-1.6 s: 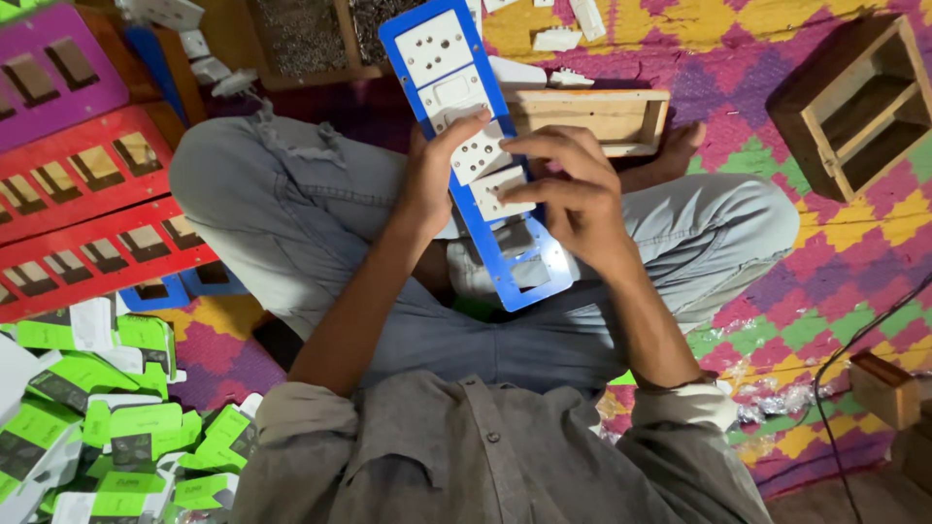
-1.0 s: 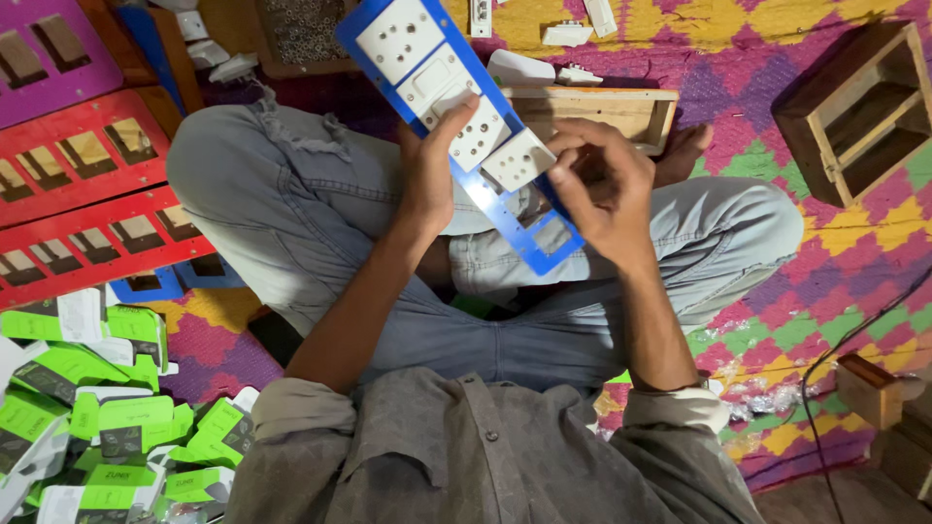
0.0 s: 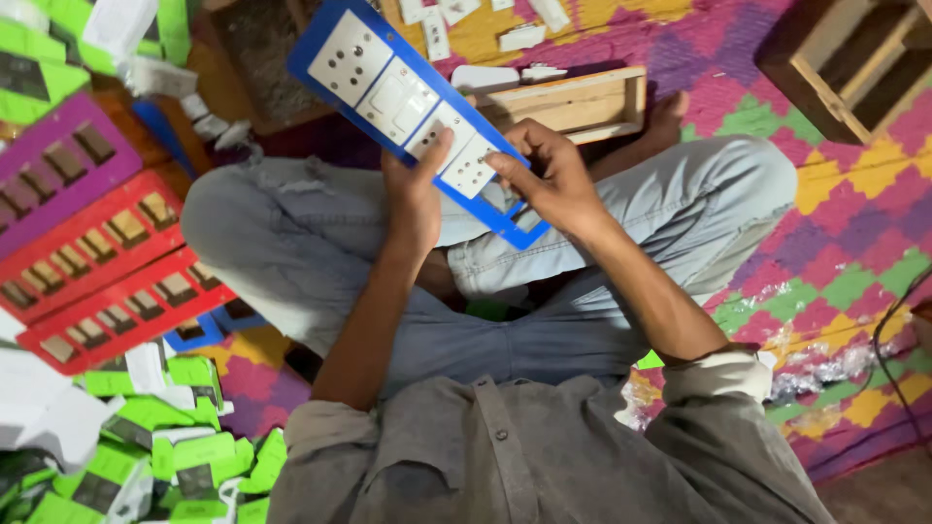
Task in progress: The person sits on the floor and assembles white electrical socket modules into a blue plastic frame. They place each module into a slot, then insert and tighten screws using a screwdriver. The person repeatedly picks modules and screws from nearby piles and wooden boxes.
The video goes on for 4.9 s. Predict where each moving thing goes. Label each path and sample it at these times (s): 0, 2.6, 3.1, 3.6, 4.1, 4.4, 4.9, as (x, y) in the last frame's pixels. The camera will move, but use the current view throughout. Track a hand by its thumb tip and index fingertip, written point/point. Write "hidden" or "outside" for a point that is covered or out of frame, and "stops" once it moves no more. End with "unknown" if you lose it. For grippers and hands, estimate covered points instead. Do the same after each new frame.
left hand: (444, 133)/(439, 102) (476, 166)/(465, 120) (474, 164)/(451, 116) (470, 146)/(439, 102) (476, 147)/(452, 110) stops

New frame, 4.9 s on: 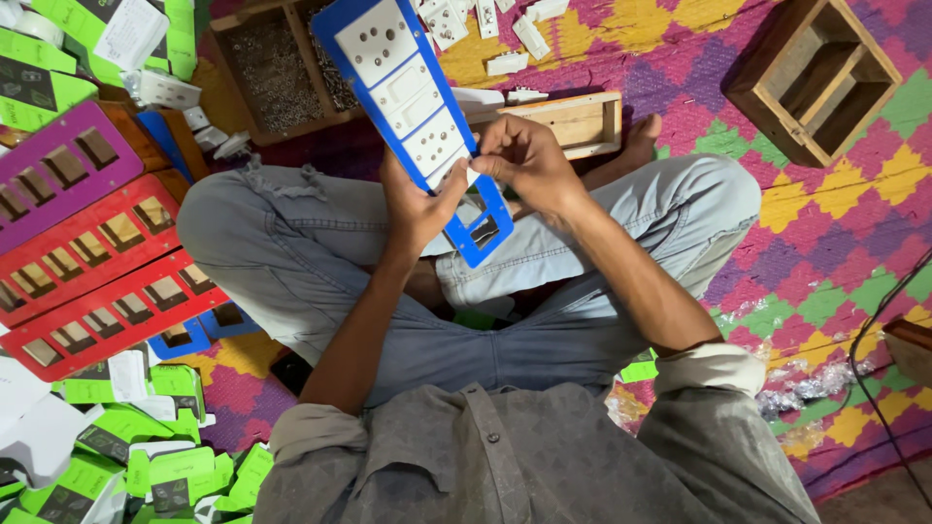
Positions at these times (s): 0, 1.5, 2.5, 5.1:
blue plastic switchboard frame: (414, 122) (458, 207) (469, 185) (433, 121)
white socket module: (450, 172) (492, 220) hidden (434, 117)
left hand: (463, 162)/(436, 124) (472, 262)/(508, 198) (466, 278)/(444, 217) (393, 124)/(455, 112)
right hand: (473, 169)/(486, 156) (517, 184)/(508, 188) outside unknown

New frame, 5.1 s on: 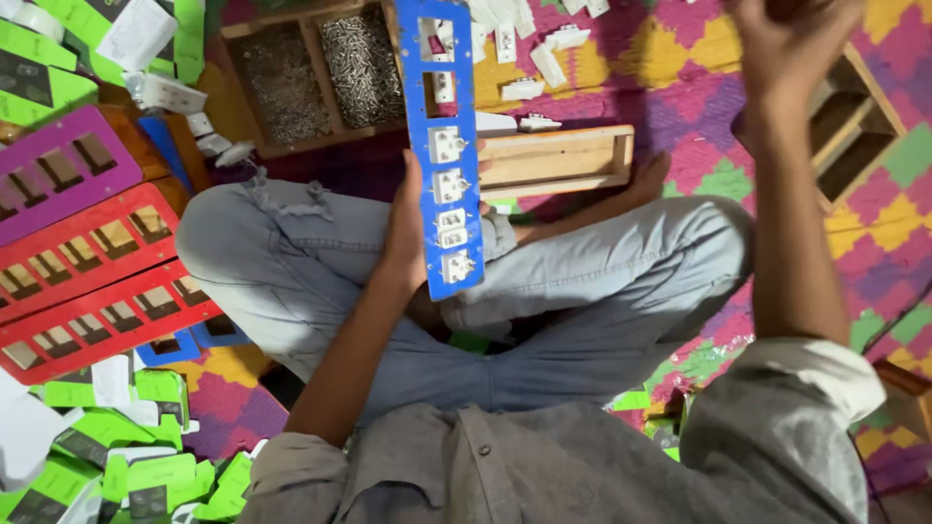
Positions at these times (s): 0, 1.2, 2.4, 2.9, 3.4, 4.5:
blue plastic switchboard frame: (444, 148) (466, 160) (446, 157) (441, 160) (441, 155) (453, 156)
white socket module: (446, 144) (466, 158) (446, 149) (442, 151) (441, 149) (449, 143)
left hand: (404, 151)/(467, 139) (423, 164)/(478, 172) (394, 160)/(468, 157) (390, 161)/(463, 155) (389, 161)/(462, 156) (389, 165)/(436, 144)

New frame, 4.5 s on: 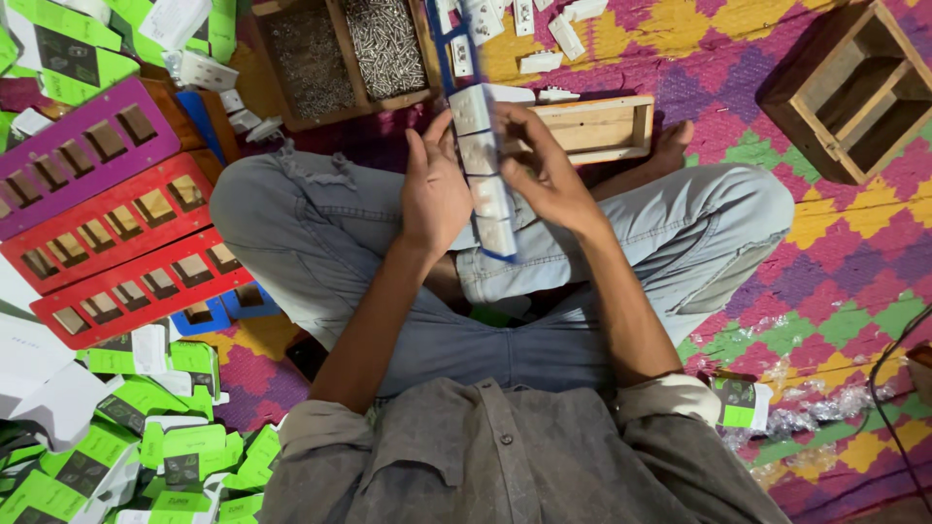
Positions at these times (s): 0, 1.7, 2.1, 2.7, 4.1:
blue plastic switchboard frame: (475, 124) (460, 158) (471, 152) (481, 150) (506, 215)
white socket module: (470, 111) (465, 162) (476, 157) (484, 156) (507, 210)
left hand: (412, 134)/(458, 114) (469, 153)/(465, 144) (482, 149)/(477, 135) (492, 149)/(484, 135) (491, 272)/(532, 202)

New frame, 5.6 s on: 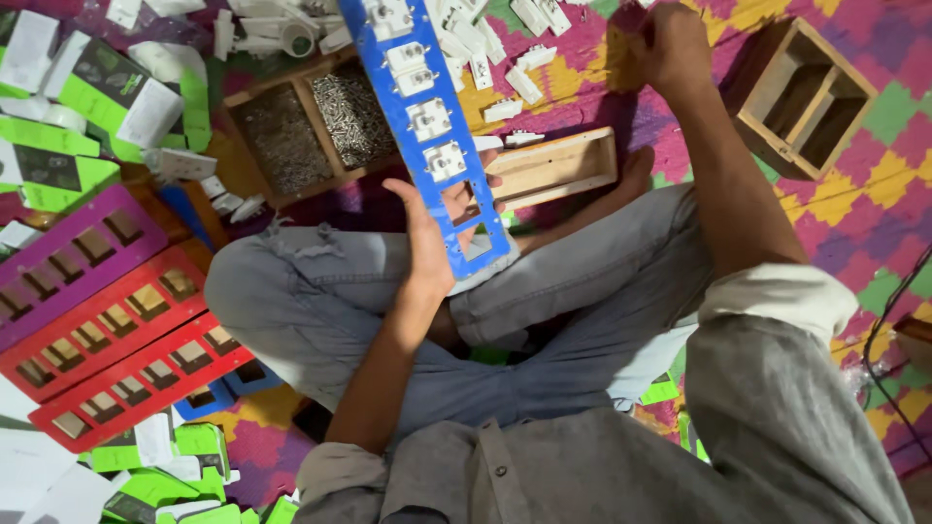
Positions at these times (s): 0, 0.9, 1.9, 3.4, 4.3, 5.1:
blue plastic switchboard frame: (428, 122) (465, 129) (471, 130) (450, 124) (501, 99) (436, 153)
white socket module: (444, 160) (473, 166) (478, 170) (460, 161) (482, 155) (496, 190)
left hand: (383, 178)/(471, 146) (430, 175)/(497, 170) (433, 173)/(498, 165) (414, 164)/(469, 140) (485, 197)/(448, 145) (486, 202)/(480, 175)
right hand: (632, 28)/(642, 23) (508, 174)/(507, 158) (506, 171)/(511, 160) (486, 213)/(492, 173) (510, 200)/(516, 132) (520, 183)/(517, 157)

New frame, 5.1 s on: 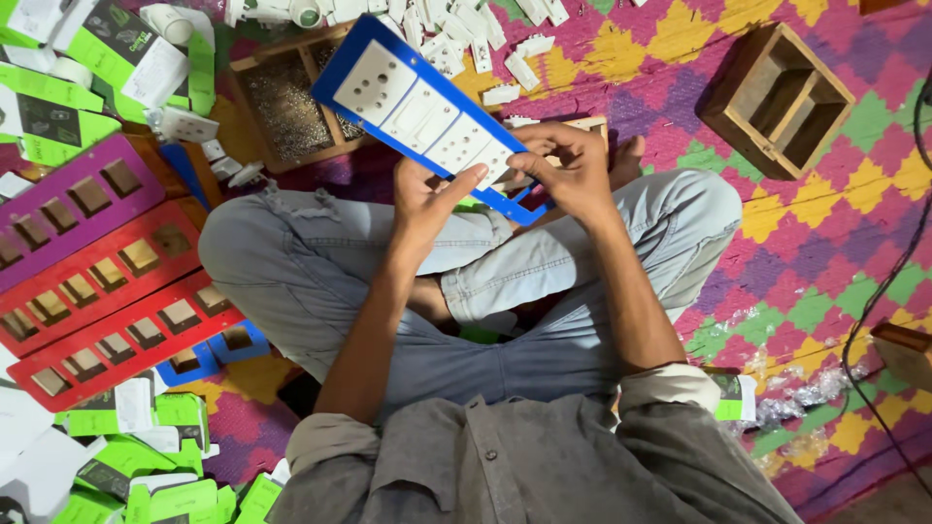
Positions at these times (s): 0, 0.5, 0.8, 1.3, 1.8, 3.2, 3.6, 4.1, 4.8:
blue plastic switchboard frame: (434, 124) (413, 120) (368, 203) (371, 249) (361, 234) (364, 239) (362, 240) (362, 243) (365, 249)
white socket module: (491, 163) (463, 152) (415, 206) (402, 242) hidden hidden hidden hidden hidden
narrow white switch module: hidden hidden hidden hidden hidden (451, 225) (430, 219) (430, 219) (441, 212)
left hand: (480, 173)/(475, 148) (454, 158)/(442, 137) (404, 218)/(386, 202) (437, 282)/(434, 273) (432, 233)/(420, 153) (437, 244)/(422, 161) (433, 245)/(417, 158) (429, 248)/(417, 160) (418, 244)/(417, 178)
right hand: (514, 159)/(511, 133) (550, 118)/(539, 104) (526, 147)/(503, 138) (469, 210)/(464, 194) (510, 136)/(494, 119) (459, 233)/(459, 192) (436, 219)/(449, 184) (435, 227)/(442, 205) (383, 105)/(368, 94)

